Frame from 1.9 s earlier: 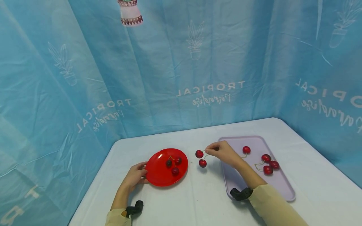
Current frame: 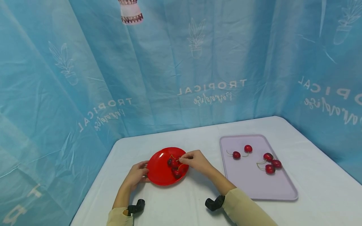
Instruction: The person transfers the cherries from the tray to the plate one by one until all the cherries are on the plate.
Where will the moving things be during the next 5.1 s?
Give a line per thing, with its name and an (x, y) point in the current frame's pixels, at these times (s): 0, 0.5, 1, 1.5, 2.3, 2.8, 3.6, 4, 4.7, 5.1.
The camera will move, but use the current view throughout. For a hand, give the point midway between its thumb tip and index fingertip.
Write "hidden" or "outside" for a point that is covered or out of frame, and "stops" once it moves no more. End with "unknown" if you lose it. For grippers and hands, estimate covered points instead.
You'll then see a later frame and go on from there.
pair of red cherries with joined stems: (176, 169) (171, 170) (168, 172) stops
right hand: (181, 161) (176, 162) (174, 164) (174, 165) (185, 161) (195, 161) (216, 151) (221, 149) (226, 148) (227, 151)

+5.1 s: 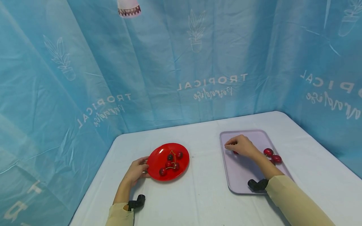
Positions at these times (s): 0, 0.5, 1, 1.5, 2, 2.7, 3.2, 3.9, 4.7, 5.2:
single red cherry: (235, 153) (236, 153) (240, 155) (240, 158) (237, 159) (233, 158) (229, 157) (223, 155) (214, 156) (207, 156)
right hand: (227, 147) (228, 147) (231, 147) (235, 148) (239, 150) (236, 148) (232, 148) (227, 146) (216, 146) (210, 147)

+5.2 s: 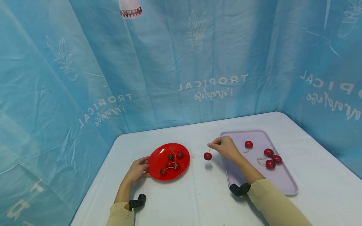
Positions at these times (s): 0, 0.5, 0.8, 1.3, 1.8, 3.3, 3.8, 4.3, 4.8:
single red cherry: (208, 156) (202, 157) (198, 157) (192, 159) (187, 161) (181, 160) stops
right hand: (211, 147) (204, 147) (200, 147) (194, 149) (189, 151) (185, 150) (184, 151) (186, 150) (188, 152)

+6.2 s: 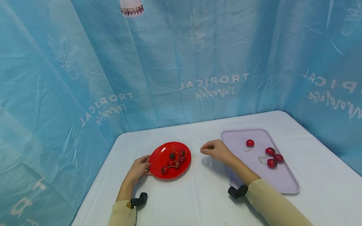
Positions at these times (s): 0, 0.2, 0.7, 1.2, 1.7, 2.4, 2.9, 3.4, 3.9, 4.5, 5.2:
right hand: (202, 151) (204, 151) (210, 152) (222, 150) (234, 147) (252, 144) (264, 143) (275, 143) (278, 144) (278, 145) (276, 147)

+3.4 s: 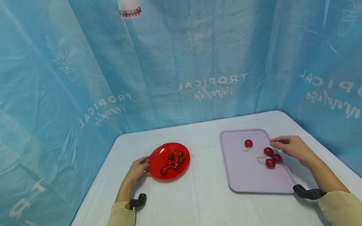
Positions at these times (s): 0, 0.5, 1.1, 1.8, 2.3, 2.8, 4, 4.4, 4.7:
single red cherry: (277, 158) (277, 158) (277, 158) (277, 158) (277, 158) (276, 158) (266, 150) (260, 150) (256, 148)
right hand: (273, 143) (276, 144) (276, 145) (274, 147) (273, 148) (276, 147) (273, 138) (267, 138) (263, 137)

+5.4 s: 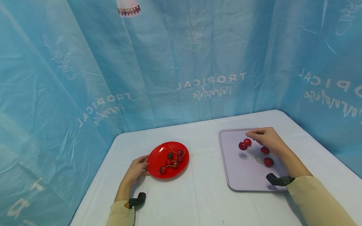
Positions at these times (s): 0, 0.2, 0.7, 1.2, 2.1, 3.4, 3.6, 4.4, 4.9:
single red cherry: (243, 146) (239, 146) (232, 147) (225, 148) (209, 152) (190, 154) (187, 155) (181, 162) (180, 163)
right hand: (248, 135) (245, 135) (238, 136) (230, 137) (214, 140) (194, 142) (191, 143) (185, 149) (186, 151)

